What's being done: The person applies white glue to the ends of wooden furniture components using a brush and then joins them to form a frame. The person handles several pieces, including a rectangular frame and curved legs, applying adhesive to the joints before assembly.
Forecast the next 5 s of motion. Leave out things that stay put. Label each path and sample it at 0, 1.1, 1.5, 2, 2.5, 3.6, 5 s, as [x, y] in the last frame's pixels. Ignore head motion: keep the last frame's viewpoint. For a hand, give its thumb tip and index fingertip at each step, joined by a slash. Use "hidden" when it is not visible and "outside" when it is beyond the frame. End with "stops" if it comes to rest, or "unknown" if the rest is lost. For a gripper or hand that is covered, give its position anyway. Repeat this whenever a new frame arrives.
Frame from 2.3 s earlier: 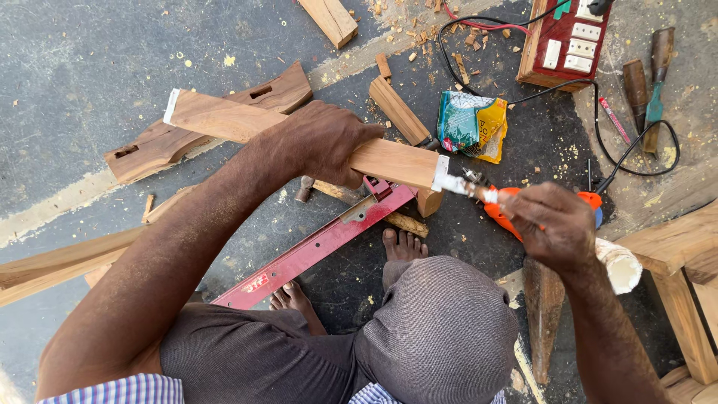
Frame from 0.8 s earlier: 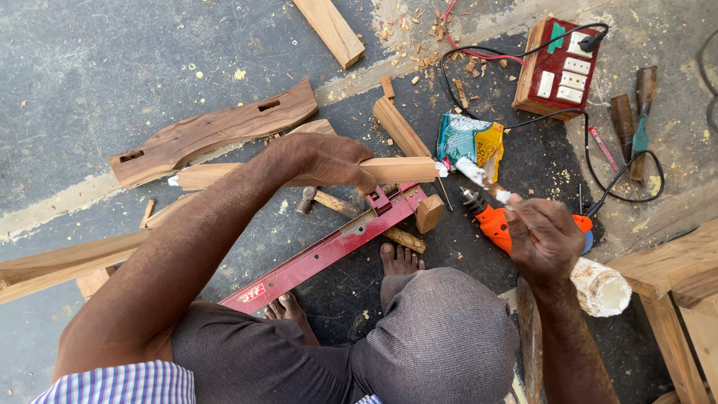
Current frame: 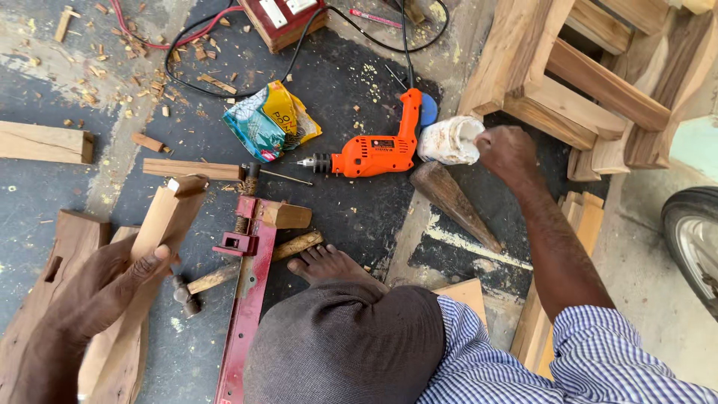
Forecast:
straight wooden rail with tenon ends: [140, 281] [114, 305] [115, 306] [123, 302] [129, 282] [123, 287] [130, 283]
glue applicator stick: [480, 139] [211, 198] [222, 231] [216, 210] [176, 200] [168, 272] [279, 129]
left hand: [162, 252]/[164, 260] [162, 227]/[186, 262] [167, 227]/[189, 257] [171, 225]/[191, 258] [139, 207]/[157, 209] [120, 197]/[159, 206] [140, 196]/[167, 205]
right hand: [482, 138]/[482, 141] [307, 152]/[298, 137] [316, 170]/[303, 166] [312, 153]/[304, 148] [291, 166]/[278, 150] [288, 202]/[279, 191] [349, 126]/[348, 113]

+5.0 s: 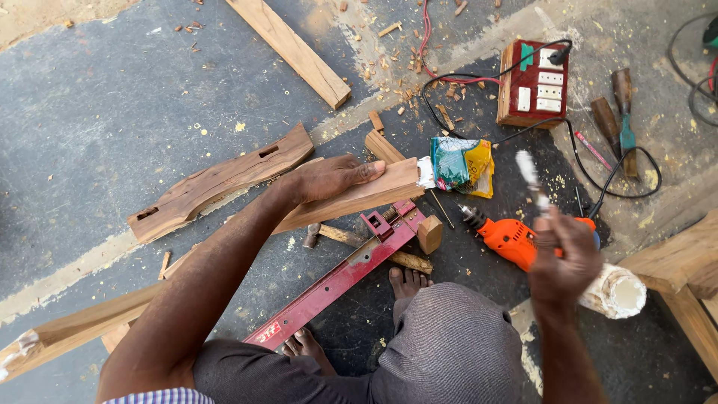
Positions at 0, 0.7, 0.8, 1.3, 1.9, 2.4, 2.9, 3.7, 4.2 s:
straight wooden rail with tenon ends: [314, 210] [295, 215] [299, 216] [321, 210] [313, 206] [305, 200] [278, 129] [301, 139] [262, 105]
glue applicator stick: [537, 191] [653, 327] [656, 344] [501, 227] [449, 203] [583, 228] [630, 341] [592, 314] hidden
left hand: [381, 166]/[364, 180] [327, 186]/[300, 205] [331, 186]/[307, 203] [374, 173]/[340, 191] [374, 162]/[338, 187] [364, 159]/[337, 186] [253, 100]/[273, 98] [292, 94]/[292, 90] [262, 121]/[260, 106]
right hand: [543, 222]/[548, 213] [652, 341]/[650, 339] [673, 375]/[668, 373] [525, 252]/[516, 240] [469, 228]/[474, 211] [596, 257]/[587, 260] [633, 348]/[631, 347] [301, 178]/[310, 105] [268, 187]/[273, 150]

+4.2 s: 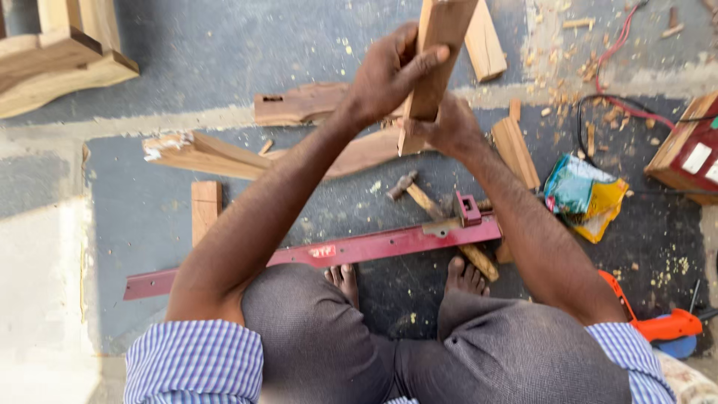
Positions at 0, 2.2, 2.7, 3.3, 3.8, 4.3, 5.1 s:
straight wooden rail with tenon ends: [440, 45] [398, 150] [398, 153] [429, 138] [446, 131] [429, 89] [410, 85]
right hand: [397, 127]/[414, 97] [415, 159]/[391, 140] [415, 151]/[393, 140] [435, 130]/[414, 117] [458, 137]/[425, 103] [426, 120]/[438, 105] [410, 125]/[418, 101]

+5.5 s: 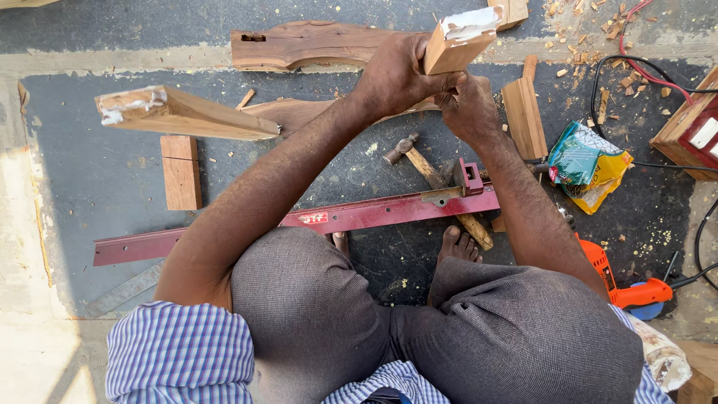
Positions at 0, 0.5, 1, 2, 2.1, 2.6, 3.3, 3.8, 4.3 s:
straight wooden rail with tenon ends: [449, 56] [448, 55] [449, 58] [436, 52] [434, 53] [426, 76] stops
curved dark wooden plank with mortises: [331, 44] [331, 44] [331, 44] [331, 44] [331, 44] outside outside [219, 164] [389, 138]
left hand: [460, 83]/[445, 58] [465, 84]/[449, 58] [463, 87]/[445, 58] [442, 93]/[428, 28] [407, 106]/[390, 64] [287, 201]/[292, 191] outside outside/[39, 126] [299, 110]/[332, 72]
right hand: [429, 90]/[432, 81] [414, 138]/[411, 114] [391, 145]/[397, 130] [475, 62]/[494, 41] [440, 49]/[458, 3] [435, 29]/outside outside [546, 48]/[565, 1] [557, 146]/[544, 111]

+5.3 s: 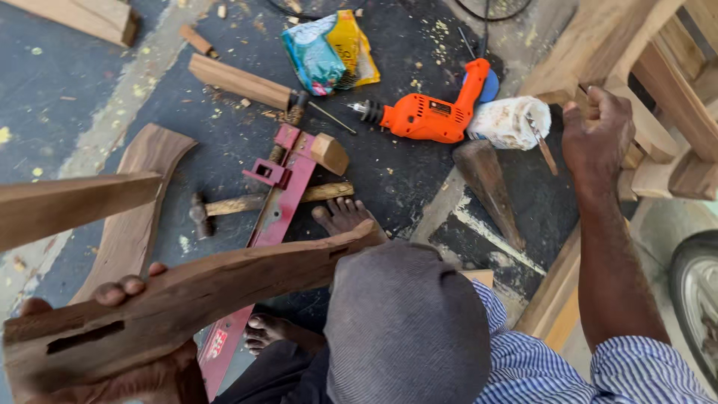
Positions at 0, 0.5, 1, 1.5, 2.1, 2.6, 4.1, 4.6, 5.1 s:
glue applicator stick: [543, 148] [551, 128] [561, 169] [186, 184] [143, 225] [147, 258] [598, 106] [573, 133] [316, 163]
curved dark wooden plank with mortises: [202, 292] [202, 268] [187, 277] [124, 347] [144, 350] [148, 345] [205, 285] [185, 288] [190, 306]
left hand: [35, 362]/[48, 306] [70, 302]/[57, 270] [14, 312]/[28, 273] [19, 302]/[66, 234] [90, 260]/[145, 201] [95, 256]/[149, 200] [98, 309]/[130, 246] [83, 298]/[109, 236] [85, 314]/[133, 231]
right hand: [572, 113]/[589, 100] [555, 128]/[558, 126] [585, 181]/[577, 181] [246, 150]/[237, 137] [200, 188]/[170, 202] [214, 235]/[171, 245] [638, 105]/[640, 111] [596, 151]/[593, 153] [365, 142]/[363, 156]

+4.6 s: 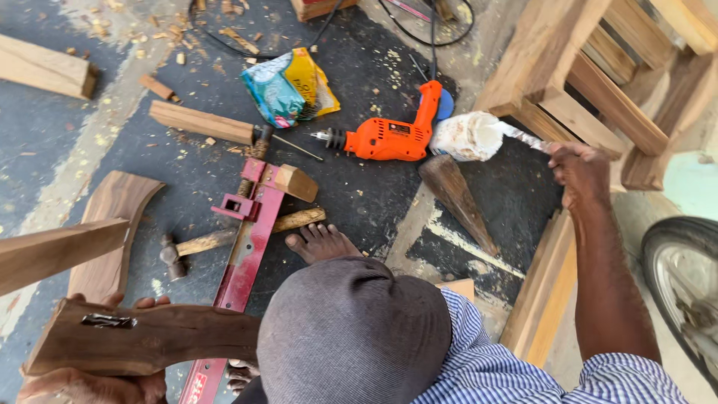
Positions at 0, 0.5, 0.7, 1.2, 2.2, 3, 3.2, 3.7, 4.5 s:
glue applicator stick: [527, 139] [284, 192] [154, 277] [111, 320] [97, 299] [72, 317] [68, 322] [60, 294] [128, 228]
curved dark wooden plank with mortises: [157, 334] [185, 327] [178, 329] [172, 336] [179, 325] [178, 314] [179, 312] [187, 303] [165, 314]
left hand: [46, 359]/[75, 290] [48, 375]/[99, 283] [31, 387]/[79, 294] [24, 397]/[86, 302] [29, 366]/[76, 295] [48, 336]/[97, 288] [56, 334]/[105, 280] [70, 310]/[119, 268] [12, 358]/[85, 256]
right hand: [551, 153]/[548, 156] [326, 170]/[327, 182] [197, 248]/[186, 237] [176, 308]/[156, 299] [173, 275]/[139, 274] [154, 293]/[106, 304] [130, 291]/[86, 305] [129, 263]/[72, 277] [166, 199]/[149, 191]

